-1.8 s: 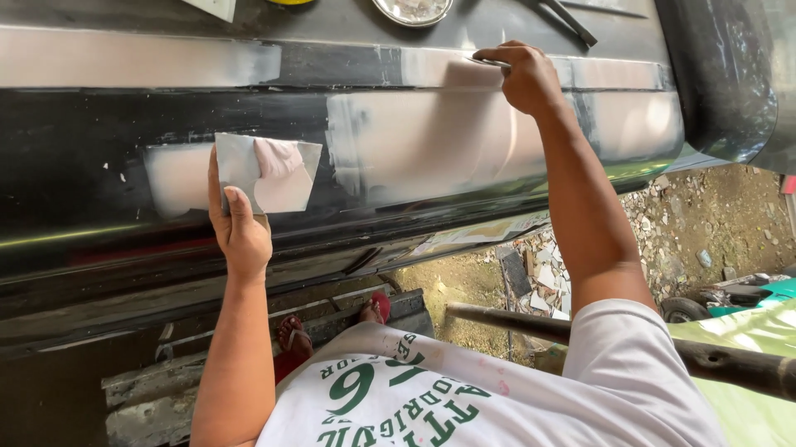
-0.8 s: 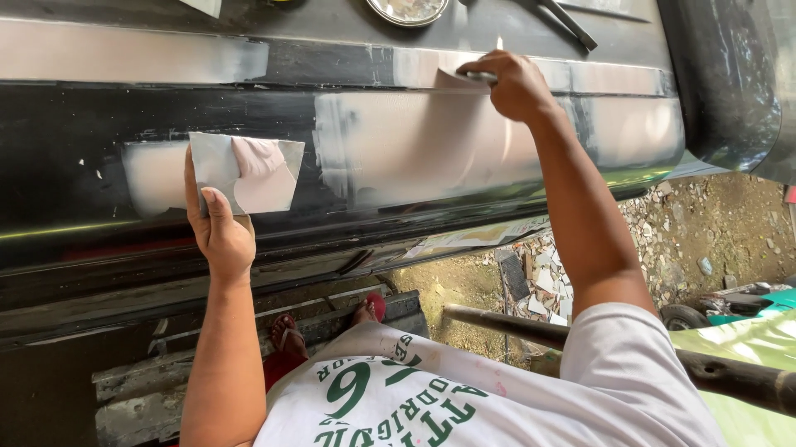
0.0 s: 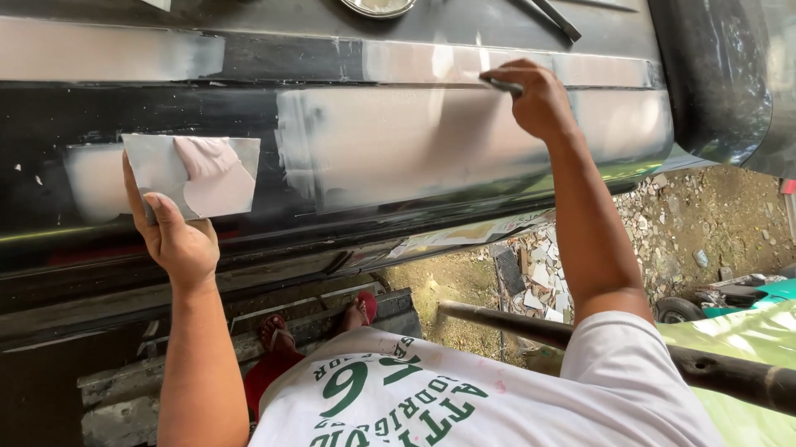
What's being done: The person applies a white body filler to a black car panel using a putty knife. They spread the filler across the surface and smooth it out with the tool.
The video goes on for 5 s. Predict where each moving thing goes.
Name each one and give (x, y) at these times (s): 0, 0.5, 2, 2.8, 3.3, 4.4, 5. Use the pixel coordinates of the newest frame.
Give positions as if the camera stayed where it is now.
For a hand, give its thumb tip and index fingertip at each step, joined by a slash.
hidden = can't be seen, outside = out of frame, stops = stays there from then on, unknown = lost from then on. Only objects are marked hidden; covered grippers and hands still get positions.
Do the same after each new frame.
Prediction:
metal plate with pink filler: (190, 176) (191, 177) (192, 178) (175, 182) (473, 236) (314, 181) (441, 233)
putty knife with dark grip: (500, 84) (470, 64) (500, 77) (527, 86) (563, 239) (534, 58) (600, 192)
left hand: (147, 198)/(127, 156) (148, 198)/(128, 155) (151, 208)/(130, 171) (131, 210)/(103, 177) (429, 198)/(469, 197) (269, 189)/(265, 152) (406, 223)/(406, 206)
right hand: (528, 95)/(484, 78) (514, 65)/(465, 51) (539, 81)/(496, 68) (565, 104)/(524, 77) (578, 253)/(600, 247) (567, 56)/(534, 46) (587, 204)/(590, 189)

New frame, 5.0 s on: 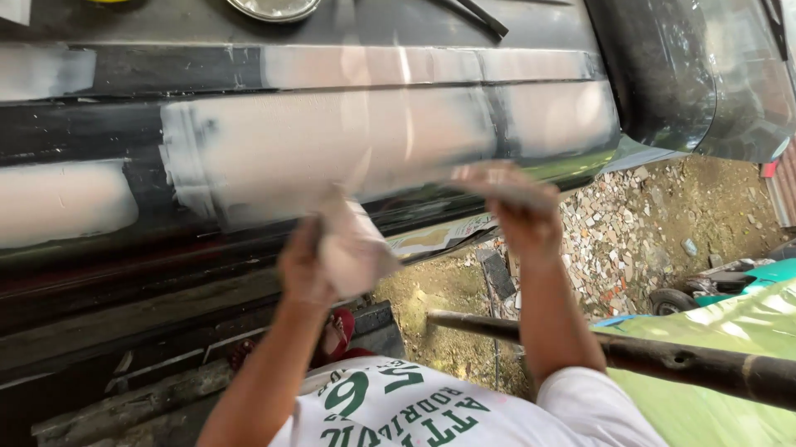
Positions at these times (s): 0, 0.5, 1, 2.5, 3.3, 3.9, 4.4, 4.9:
metal plate with pink filler: (352, 246) (316, 240) (221, 300) (309, 259) (206, 352) (126, 271) (45, 260) (3, 316)
putty knife with dark grip: (500, 190) (448, 138) (432, 57) (379, 279) (213, 402) (150, 320) (214, 123) (230, 194)
left hand: (311, 238)/(310, 220) (321, 248)/(267, 234) (149, 306)/(166, 258) (259, 256)/(262, 231) (182, 336)/(219, 318) (71, 303)/(91, 229) outside outside
right hand: (490, 203)/(488, 188) (455, 145)/(434, 130) (479, 55)/(432, 45) (386, 280)/(368, 268) outside/(208, 410) (201, 322)/(121, 315) (245, 126)/(203, 114) (275, 208)/(222, 180)

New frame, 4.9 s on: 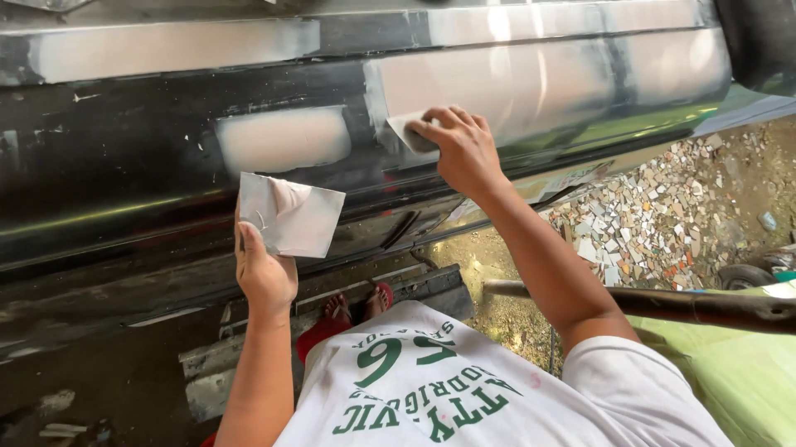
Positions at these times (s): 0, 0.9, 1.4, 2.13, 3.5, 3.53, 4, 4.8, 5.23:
metal plate with pink filler: (289, 216) (338, 209) (452, 149) (243, 109) (215, 130) (215, 127) (220, 120) (233, 105) (242, 107)
putty knife with dark grip: (415, 132) (501, 65) (508, 139) (489, 55) (578, 103) (579, 106) (599, 73) (433, 139) (483, 124)
left hand: (241, 228)/(247, 190) (306, 218)/(313, 185) (422, 151)/(427, 125) (192, 132)/(197, 93) (195, 136)/(198, 112) (195, 135)/(198, 111) unknown
right hand: (448, 143)/(412, 119) (530, 72)/(500, 59) (535, 153)/(497, 133) (522, 56)/(489, 48) (605, 105)/(578, 87) (607, 112)/(579, 93) (631, 89)/(598, 67) (452, 160)/(430, 130) (498, 147)/(477, 115)

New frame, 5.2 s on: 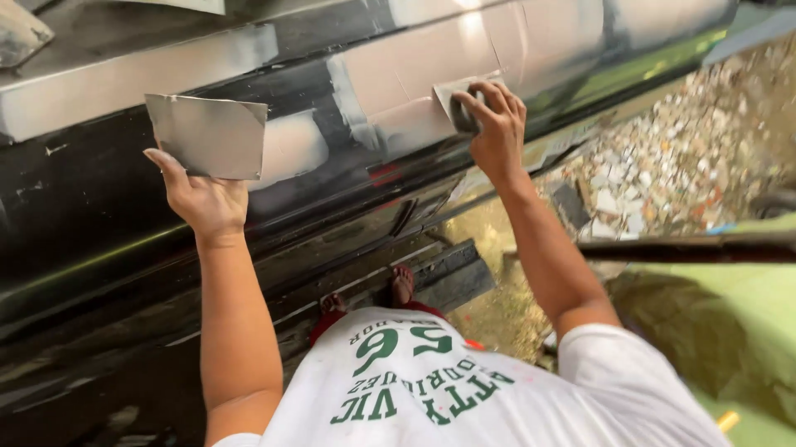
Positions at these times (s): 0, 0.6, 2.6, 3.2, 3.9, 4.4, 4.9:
metal plate with pink filler: (209, 137) (217, 140) (133, 164) (160, 167) (157, 162) (139, 145) (143, 178)
putty knife with dark grip: (463, 106) (470, 123) outside outside outside outside (545, 9)
left hand: (151, 152)/(156, 115) (156, 147)/(166, 112) (72, 195)/(51, 163) (163, 179)/(105, 185) (146, 171)/(106, 174) (131, 161)/(86, 143) (84, 202)/(103, 169)
right hand: (483, 126)/(454, 98) (494, 134)/(468, 111) (611, 4)/outside (640, 9)/outside (645, 15)/(630, 3) (621, 12)/outside (566, 19)/outside

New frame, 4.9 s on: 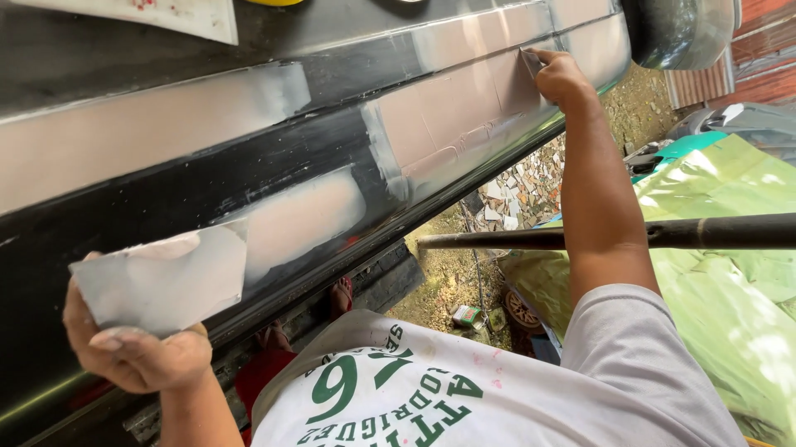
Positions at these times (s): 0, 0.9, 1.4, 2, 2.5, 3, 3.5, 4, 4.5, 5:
metal plate with pink filler: (165, 279) (154, 300) (142, 301) (151, 289) (427, 334) (192, 262) (118, 236) (125, 242) (137, 246) (117, 251)
putty knife with dark grip: (532, 65) (465, 94) (403, 117) (416, 212) (518, 398) (529, 135) (526, 64) (567, 53) (561, 54) (521, 67)
left hand: (101, 336)/(93, 272) (94, 348)/(91, 272) (84, 349)/(86, 271) (114, 330)/(107, 258) (383, 303)/(420, 276) (161, 273)/(114, 297) (14, 286)/(18, 223) (55, 301)/(17, 260) (55, 307)/(46, 251) (12, 305)/(33, 233)
right hand: (553, 80)/(530, 53) (485, 113)/(460, 77) (424, 143)/(396, 96) (425, 229)/(398, 188) (520, 422)/(509, 405) (531, 160)/(517, 144) (550, 84)/(523, 50) (582, 67)/(563, 52) (579, 67)/(556, 48) (537, 84)/(520, 53)

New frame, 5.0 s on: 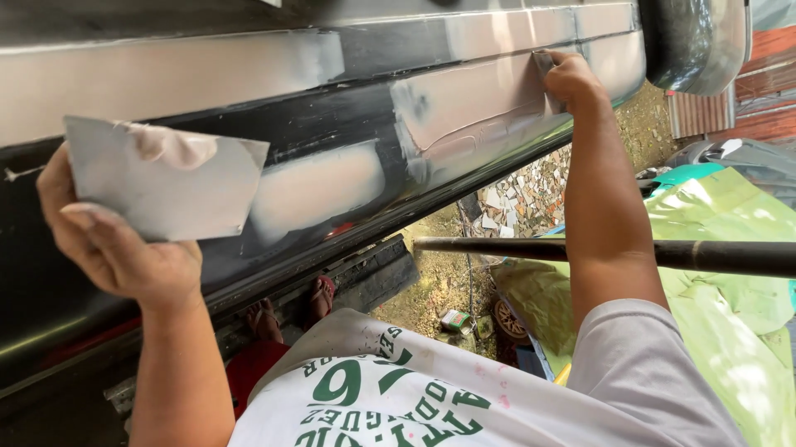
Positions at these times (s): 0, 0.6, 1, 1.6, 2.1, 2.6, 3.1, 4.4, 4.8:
metal plate with pink filler: (168, 180) (141, 189) (133, 199) (153, 205) (381, 256) (208, 178) hidden (195, 202) (472, 292)
putty knife with dark grip: (545, 68) (489, 82) (446, 90) (390, 144) (459, 301) (597, 92) (589, 66) (439, 158) (546, 334)
left hand: (75, 211)/(91, 153) (39, 227)/(85, 150) (26, 232)/(72, 152) (39, 229)/(85, 151) (322, 232)/(335, 223) (135, 209)/(119, 172) unknown
right hand: (559, 85)/(545, 55) (505, 105)/(488, 64) (467, 110)/(445, 70) (411, 171)/(375, 129) (459, 300)/(443, 279) (595, 108)/(596, 80) (593, 86)/(583, 62) (437, 171)/(426, 132) (548, 348)/(536, 332)

